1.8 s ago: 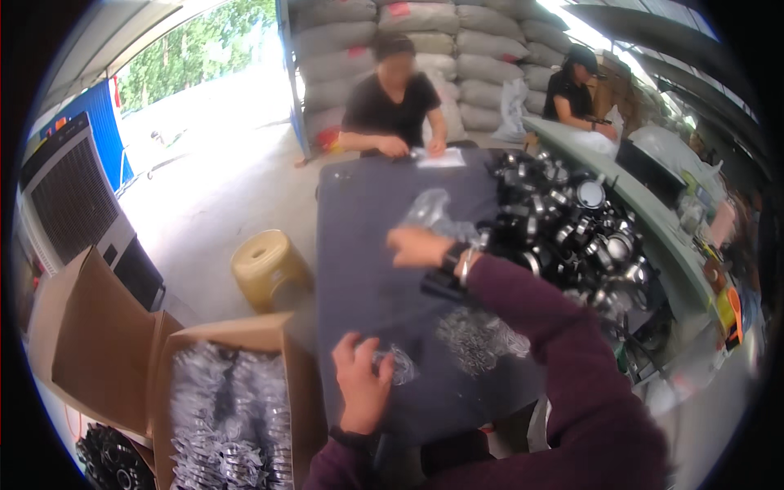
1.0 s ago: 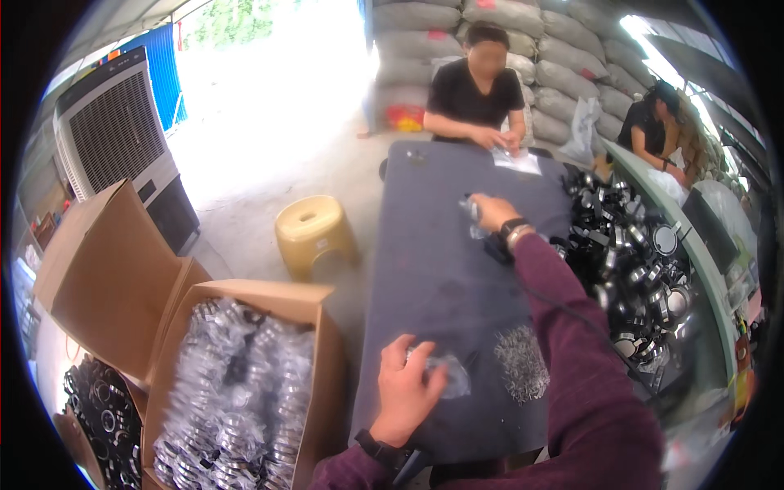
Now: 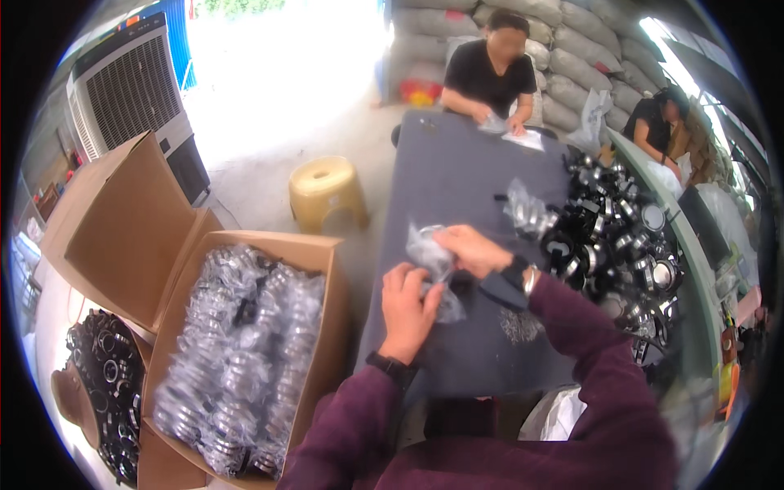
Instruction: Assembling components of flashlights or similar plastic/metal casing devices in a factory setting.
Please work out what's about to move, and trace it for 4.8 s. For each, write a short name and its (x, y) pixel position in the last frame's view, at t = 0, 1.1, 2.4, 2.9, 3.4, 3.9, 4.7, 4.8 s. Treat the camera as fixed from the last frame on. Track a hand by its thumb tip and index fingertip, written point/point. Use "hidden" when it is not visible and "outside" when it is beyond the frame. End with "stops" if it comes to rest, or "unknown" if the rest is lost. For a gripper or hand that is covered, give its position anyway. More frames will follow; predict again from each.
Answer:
stack of bagged metal-rimmed parts: (439, 298) (423, 283) (436, 292) (436, 290) (445, 286) stops
round part in clear bag: hidden (482, 190) (476, 194) (440, 267) hidden hidden hidden hidden
round part in clear bag: (519, 206) (519, 206) (519, 206) (519, 206) (515, 202) (450, 238) hidden hidden
round part in clear bag: (534, 216) (534, 216) (534, 216) (534, 216) (534, 216) (534, 216) (520, 215) (496, 212)
left hand: (438, 287)/(425, 274) (430, 291)/(407, 257) (443, 298)/(428, 268) stops
right hand: (433, 230)/(430, 246) (426, 277)/(427, 280) (483, 198)/(476, 188) (435, 271)/(436, 275) (515, 218)/(514, 218) (450, 240)/(460, 246) (523, 215)/(524, 213) (503, 219)/(506, 215)

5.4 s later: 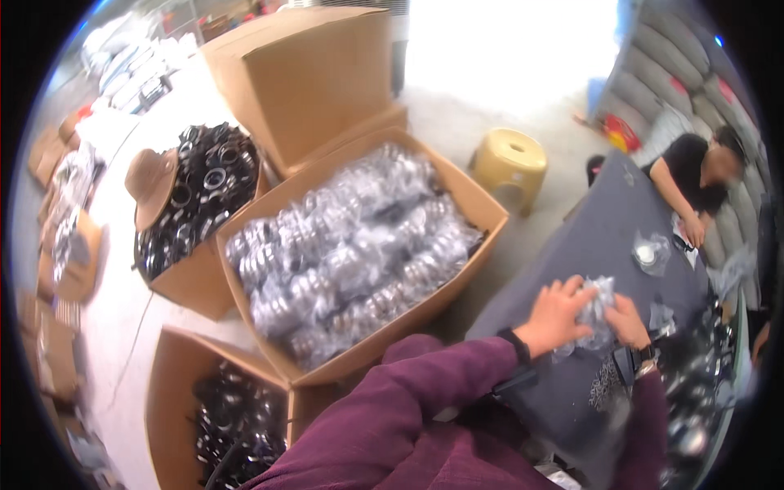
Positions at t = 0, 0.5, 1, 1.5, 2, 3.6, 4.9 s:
stack of bagged metal-rimmed parts: (594, 314) (594, 310) (589, 307) (572, 316) (571, 319) (570, 320) (507, 236)
left hand: (583, 328)/(593, 290) (584, 328)/(589, 291) (572, 344)/(585, 271) (426, 231)/(435, 227) (382, 239)/(388, 228) (379, 264)/(375, 256) (488, 258)/(487, 210)
right hand: (603, 310)/(594, 301) (604, 306)/(593, 295) (592, 316)/(588, 294) (592, 317)/(588, 295) (593, 315)/(588, 294) (592, 317)/(588, 295) (514, 247)/(509, 224)

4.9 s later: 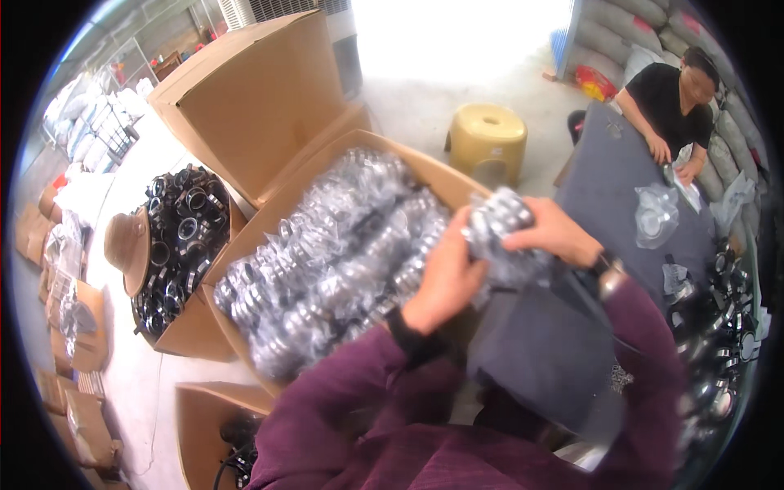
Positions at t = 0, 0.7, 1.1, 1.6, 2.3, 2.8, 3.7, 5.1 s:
stack of bagged metal-rimmed parts: (500, 230) (376, 228) (365, 236) (357, 235) (362, 229) (367, 236) (426, 246) (426, 246)
left hand: (482, 260)/(472, 207) (381, 256)/(363, 234) (404, 287)/(390, 247) (378, 277)/(369, 241) (377, 280)/(360, 240) (374, 272)/(352, 243) (368, 276)/(353, 235) (598, 284)/(604, 254)
right hand: (508, 245)/(499, 218) (379, 241)/(383, 235) (380, 240)/(384, 235) (374, 237)/(382, 226) (373, 232)/(388, 220) (355, 239)/(366, 233) (526, 169)/(528, 168) (643, 217)/(641, 212)

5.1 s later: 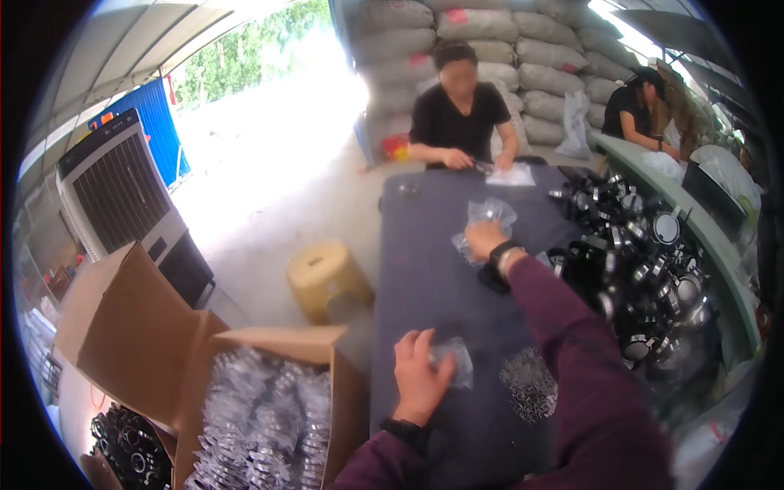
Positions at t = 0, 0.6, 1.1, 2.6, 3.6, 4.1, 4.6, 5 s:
second stack of bagged metal-rimmed parts: (448, 361) (445, 350) (439, 349) (451, 342) (448, 341) (455, 338) (450, 340) (450, 327)
round part in clear bag: hidden hidden hidden hidden hidden (494, 204) (471, 264) (449, 298)
left hand: (449, 355)/(432, 331) (447, 354)/(425, 330) (441, 353)/(418, 323) (451, 351)/(432, 326) (442, 350)/(427, 326) (444, 350)/(428, 327) (446, 353)/(427, 329) (450, 348)/(432, 324)
right hand: (475, 248)/(472, 243) (462, 236)/(458, 234) (449, 280)/(450, 279) (438, 302)/(448, 317) (445, 294)/(457, 300) (525, 251)/(528, 237) (480, 262)/(474, 243) (458, 307)/(464, 305)

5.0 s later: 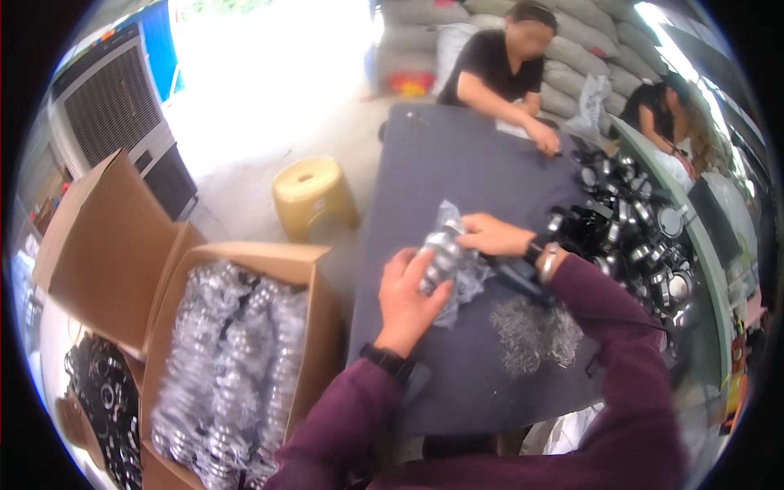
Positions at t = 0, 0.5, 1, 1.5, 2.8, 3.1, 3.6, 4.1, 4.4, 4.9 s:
second stack of bagged metal-rimmed parts: (448, 260) (437, 270) (259, 274) (256, 293) (239, 323) hidden hidden hidden hidden hidden
pile of black and silver round parts: (625, 239) (625, 239) (625, 239) (625, 239) (625, 239) (625, 239) (625, 239) (629, 264) (627, 257) (609, 245)
left hand: (445, 283)/(431, 253) (440, 285)/(424, 243) (270, 291)/(241, 266) (264, 304)/(242, 288) (276, 364)/(279, 367) (267, 362)/(265, 364) (260, 354)/(254, 351) (554, 323)/(563, 256) (596, 333)/(605, 259) (581, 268)/(589, 228)
right hand: (458, 241)/(463, 241) (446, 261)/(437, 257) (255, 272)/(260, 265) (248, 281)/(259, 283) (266, 341)/(270, 341) (256, 353)/(259, 349) (502, 293)/(510, 261) (650, 339)/(690, 302) (638, 329)/(680, 285) (632, 289)/(667, 255)

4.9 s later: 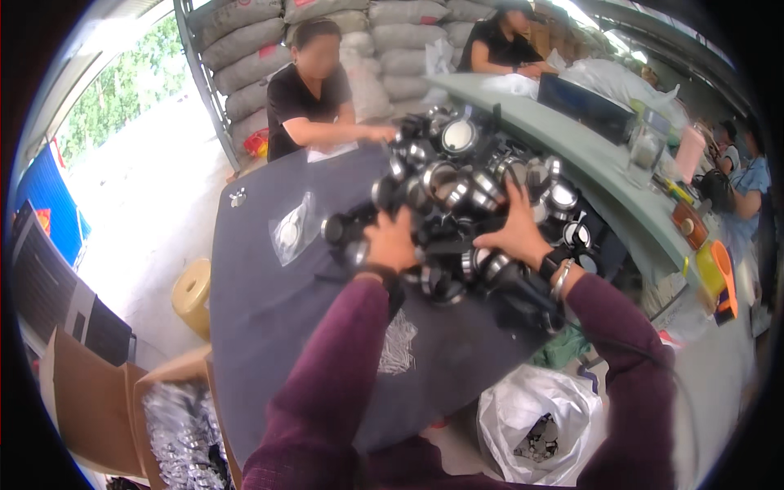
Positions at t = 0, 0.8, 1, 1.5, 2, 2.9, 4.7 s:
pile of black and silver round parts: (453, 206) (446, 186) (435, 177) (438, 187) (449, 195) (436, 187) (436, 187)
black ring-shaped part: hidden hidden hidden (539, 303) (539, 303) (538, 306) (507, 296)
left hand: (410, 253)/(401, 210) (376, 207)/(359, 179) (347, 208)/(347, 185) (254, 400)/(242, 359) (309, 429)/(283, 401) (319, 420)/(289, 396) (301, 412)/(279, 391)
right hand: (478, 243)/(511, 179) (420, 196)/(451, 144) (417, 207)/(441, 150) (539, 245)/(538, 203) (559, 270)/(573, 222) (549, 329)/(546, 314) (514, 304)/(515, 281)

